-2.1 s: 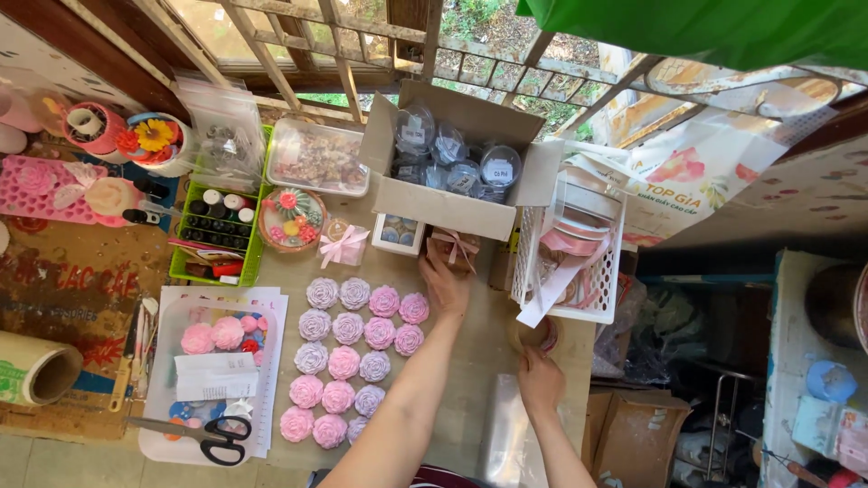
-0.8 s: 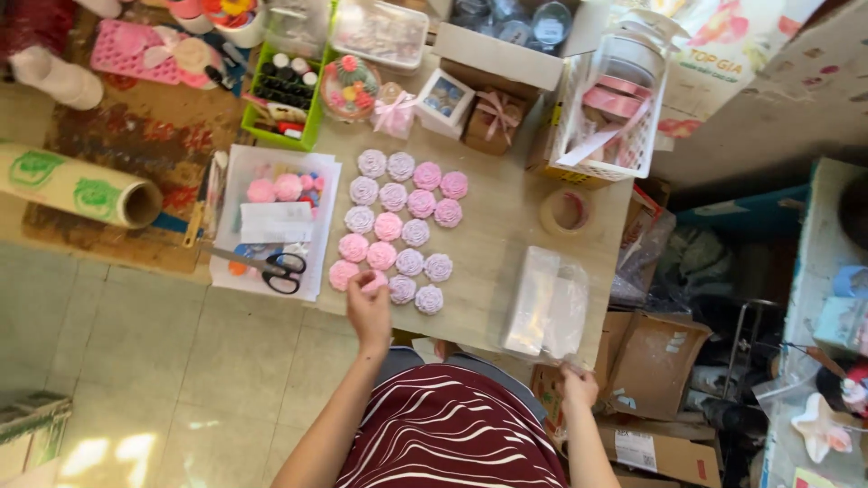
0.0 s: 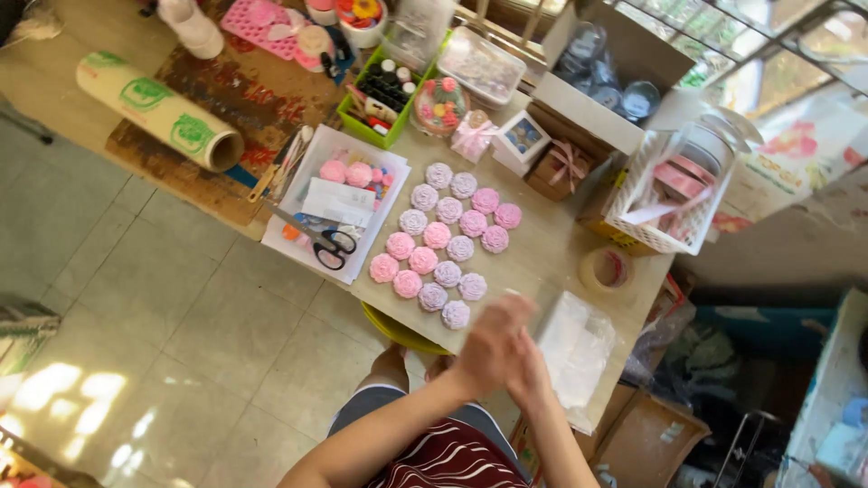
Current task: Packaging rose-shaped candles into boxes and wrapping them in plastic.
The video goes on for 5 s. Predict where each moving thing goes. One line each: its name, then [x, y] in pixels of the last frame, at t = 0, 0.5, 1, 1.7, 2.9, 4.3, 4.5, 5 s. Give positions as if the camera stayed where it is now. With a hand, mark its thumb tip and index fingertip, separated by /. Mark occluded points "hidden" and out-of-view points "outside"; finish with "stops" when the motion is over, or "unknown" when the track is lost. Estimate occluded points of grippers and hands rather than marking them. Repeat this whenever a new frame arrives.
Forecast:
roll of plastic wrap: [160, 111] [160, 111] [160, 111] [197, 81] [175, 57] [149, 26] stops
left hand: [526, 339]/[531, 310] [427, 293]/[457, 293] [143, 187]/[157, 184] [171, 43]/[180, 56] [196, 51]/[191, 42] [205, 79]/[209, 81] [198, 82]/[202, 78] [196, 76]/[199, 72]
right hand: [519, 332]/[500, 333] [385, 314]/[377, 289] [318, 179]/[329, 179] [290, 155]/[292, 162] [219, 85]/[222, 82] [211, 92]/[217, 91] stops

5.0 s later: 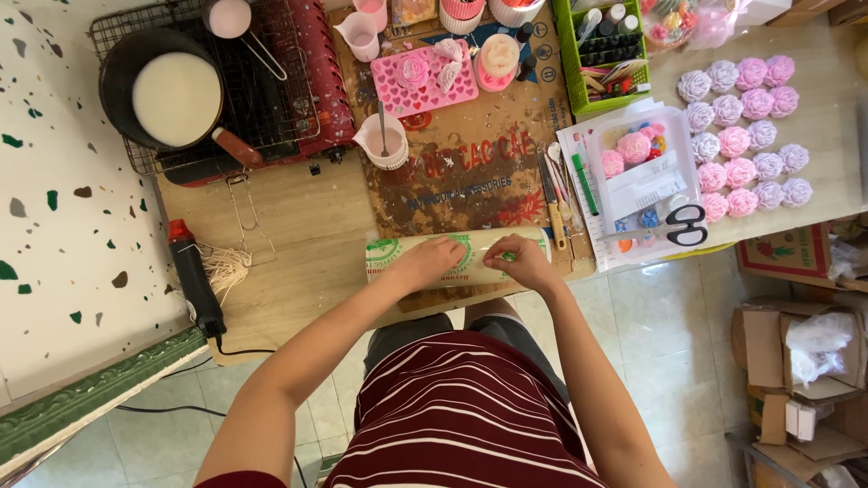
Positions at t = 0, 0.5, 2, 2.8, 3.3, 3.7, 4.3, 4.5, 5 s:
roll of plastic wrap: [458, 260] [459, 259] [462, 259] [461, 257] [462, 255] [462, 240] [462, 235] [461, 235] [457, 226]
left hand: [450, 262]/[452, 256] [439, 260]/[436, 251] [416, 258]/[414, 253] [392, 259]/[400, 251] [391, 254]/[393, 248] [385, 240]/[389, 237] [378, 214]/[386, 211] stops
right hand: [488, 264]/[487, 260] [490, 257]/[490, 255] [444, 265]/[441, 258] [444, 266]/[441, 258] [444, 263]/[440, 255] [439, 260]/[432, 244] [411, 263]/[388, 239] [419, 268]/[390, 253] [497, 232]/[502, 234]

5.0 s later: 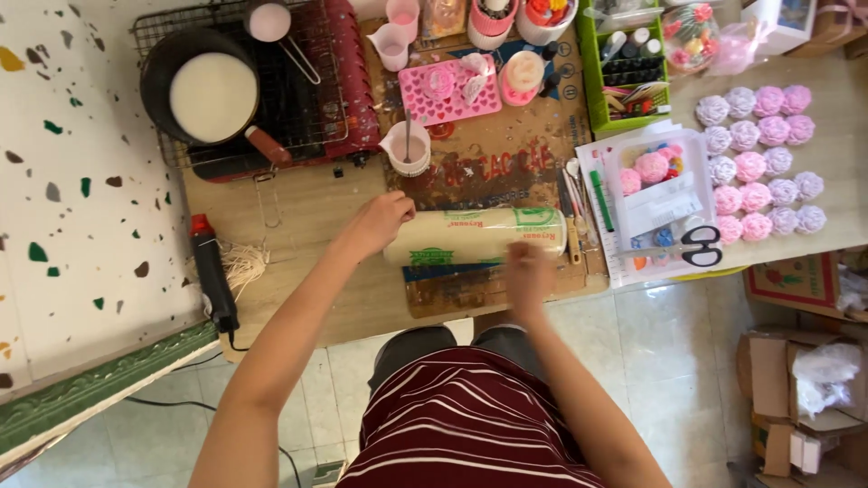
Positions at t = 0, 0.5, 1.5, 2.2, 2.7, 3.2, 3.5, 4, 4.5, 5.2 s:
roll of plastic wrap: [475, 236] [481, 254] [481, 275] [488, 272] [491, 268] [488, 276] [481, 282] [473, 284] [475, 280] [481, 281]
pink rose candle: [727, 229] [727, 229] [727, 229] [727, 229] [727, 229] [727, 229] [727, 229] [708, 254] [710, 249] [490, 199]
left hand: [405, 216]/[406, 216] [412, 221]/[419, 219] [435, 204]/[439, 203] [449, 200]/[453, 201] [448, 206]/[455, 202] [439, 210]/[447, 201] [421, 220]/[422, 215] [394, 242]/[403, 242] [399, 234]/[402, 223] [432, 231]/[433, 227]
right hand: [512, 246]/[516, 247] [559, 251]/[546, 250] [547, 261]/[566, 273] [486, 196]/[486, 195] [471, 215]/[468, 211] [488, 197]/[491, 193] [647, 219]/[649, 221] [688, 252]/[705, 265] [683, 246]/[724, 254] [489, 197]/[483, 185]

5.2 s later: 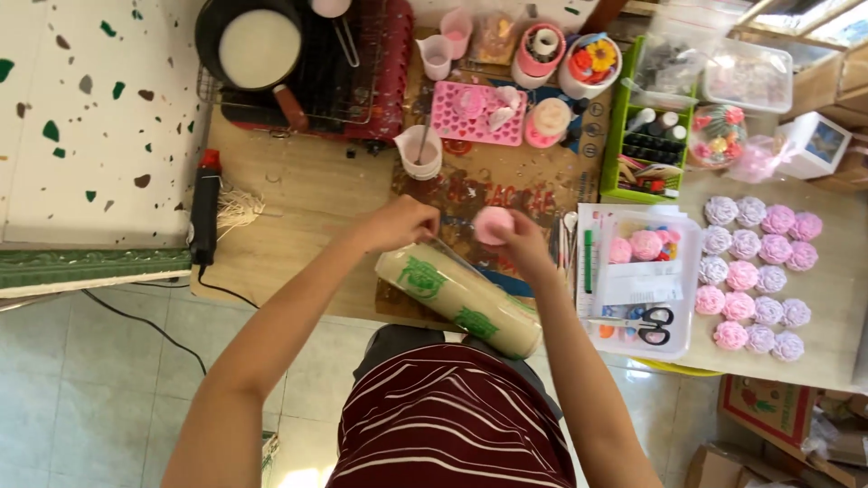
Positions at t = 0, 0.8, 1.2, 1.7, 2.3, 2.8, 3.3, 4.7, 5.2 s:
roll of plastic wrap: [458, 298] [440, 297] [446, 299] [461, 312] [456, 306] stops
pink rose candle: [494, 225] [433, 250] [429, 261] [439, 267] [441, 260] [439, 260] stops
black-handled scissors: [640, 324] [640, 324] [640, 324] [640, 324] [640, 324] [640, 324] [642, 335] [467, 331] [484, 344]
left hand: [428, 236]/[430, 232] [431, 230]/[433, 230] [434, 220]/[435, 220] [442, 255]/[450, 247] [440, 255]/[444, 245] [438, 263]/[439, 257] [436, 251]/[439, 255] [442, 242]/[449, 245] [437, 241]/[446, 245]
right hand: [493, 223]/[493, 211] [461, 221]/[431, 232] [438, 270]/[433, 246] [436, 291]/[438, 256] [440, 284]/[440, 260] [443, 260]/[438, 252] [653, 330]/[660, 322] [498, 346]/[453, 372] [473, 365]/[483, 367]

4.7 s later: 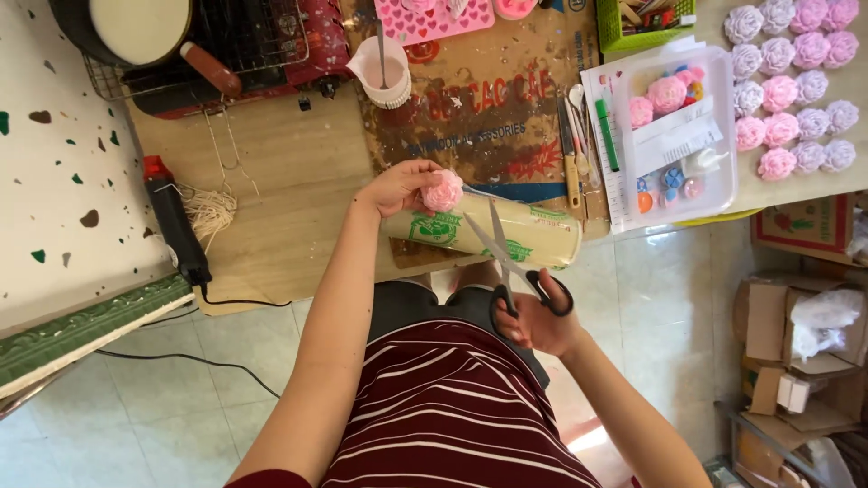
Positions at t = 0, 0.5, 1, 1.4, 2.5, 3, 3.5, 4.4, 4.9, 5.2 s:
pink rose candle: [441, 191] [438, 191] [444, 192] [451, 191] [473, 156] [519, 147] [587, 150] [625, 187] [630, 242] [629, 234]
black-handled scissors: [509, 264] [525, 269] [521, 245] [513, 245] [475, 230] [646, 197] [661, 193] [821, 193] stops
piece of clear plastic wrap: hidden hidden hidden hidden [476, 172] [523, 170] [583, 182] [638, 195] [637, 238] [620, 245]
left hand: [438, 174]/[446, 174] [432, 175]/[443, 175] [441, 181]/[452, 176] [447, 180]/[459, 174] [466, 139]/[477, 141] [495, 131]/[522, 131] [559, 130]/[585, 131] [592, 159]/[619, 164] [627, 207]/[647, 209] [623, 209]/[641, 211]
right hand: [544, 266]/[504, 310] [520, 293]/[528, 290] [535, 264]/[544, 239] [519, 269]/[533, 241] [484, 253]/[493, 229] [635, 226]/[658, 213] [666, 207]/[682, 188] [654, 181]/[654, 180] [642, 236]/[661, 225] [674, 226]/[704, 207]

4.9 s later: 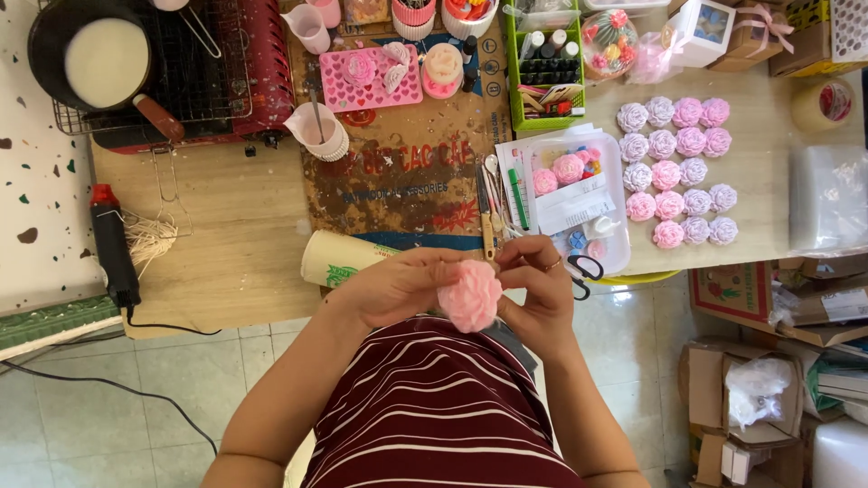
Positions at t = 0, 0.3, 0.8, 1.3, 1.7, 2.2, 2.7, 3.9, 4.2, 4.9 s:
pink rose candle: [469, 296] [464, 288] [466, 282] [468, 290] [475, 287] [475, 282] [475, 300] [472, 307] [473, 297] [477, 238]
piece of clear plastic wrap: [475, 293] [456, 298] [475, 286] [488, 289] [482, 280] [475, 282] [473, 300] [472, 304] [473, 296] [477, 238]
left hand: [455, 265]/[487, 268] [451, 267]/[481, 270] [461, 287]/[467, 271] [472, 322]/[474, 278] [477, 317]/[483, 273] [477, 311]/[482, 260] [479, 339]/[482, 285] [479, 343]/[478, 288] [476, 330]/[473, 279] [478, 263]/[465, 228]
right hand: [485, 291]/[497, 283] [509, 284]/[531, 269] [489, 298]/[505, 290] [525, 275]/[527, 280] [511, 247]/[511, 253] [473, 283]/[478, 268] [535, 277]/[522, 263] [485, 297]/[485, 294] [484, 289]/[474, 292] [454, 260]/[498, 212]

